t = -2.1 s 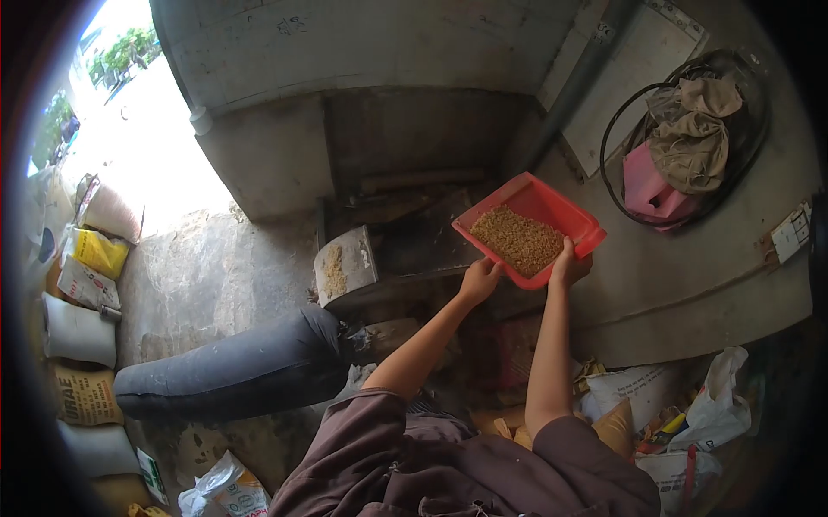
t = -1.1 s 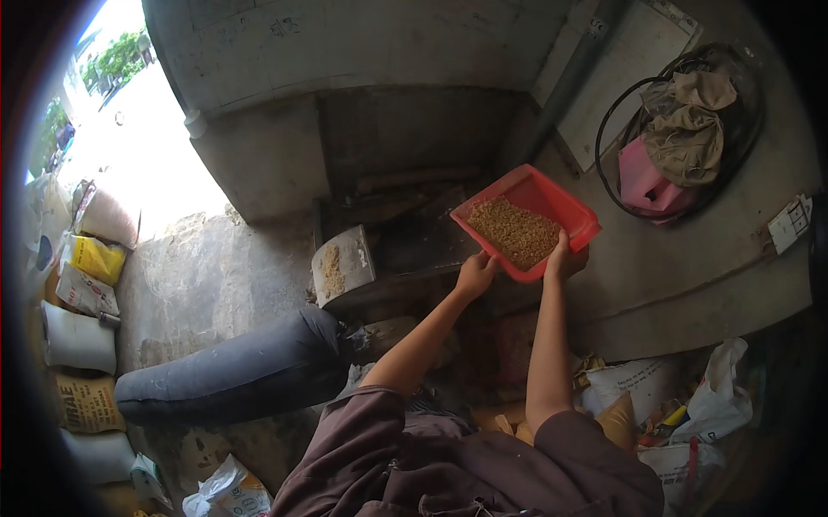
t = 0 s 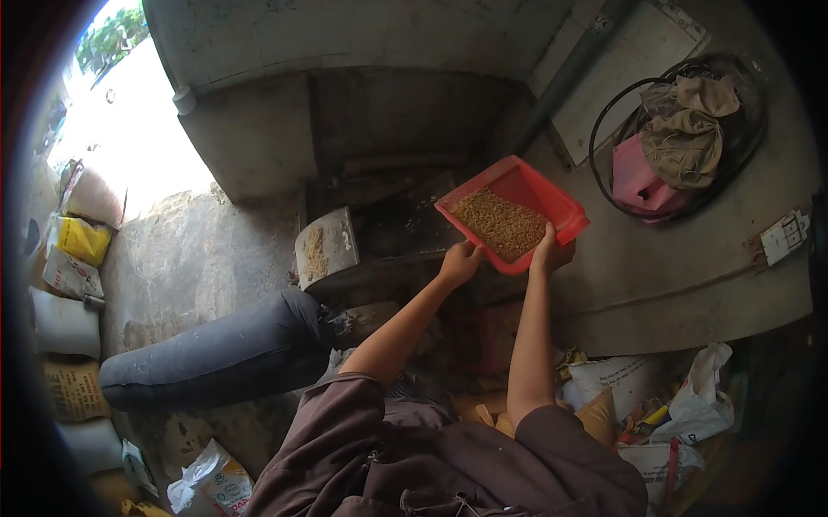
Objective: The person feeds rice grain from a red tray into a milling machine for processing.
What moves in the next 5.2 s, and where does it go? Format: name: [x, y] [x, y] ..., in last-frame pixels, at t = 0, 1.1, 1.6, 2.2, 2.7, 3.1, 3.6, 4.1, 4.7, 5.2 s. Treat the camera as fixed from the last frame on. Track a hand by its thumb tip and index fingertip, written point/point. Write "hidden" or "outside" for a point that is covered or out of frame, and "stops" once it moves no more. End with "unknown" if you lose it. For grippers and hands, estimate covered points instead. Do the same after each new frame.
right hand: [551, 224]/[562, 221] [553, 222]/[563, 220] [551, 220]/[561, 220] [550, 219]/[557, 225] [549, 217]/[555, 222] [548, 221]/[555, 222] [548, 223]/[556, 223] [545, 222]/[554, 222] [554, 231]/[558, 233] [562, 246]/[561, 248]

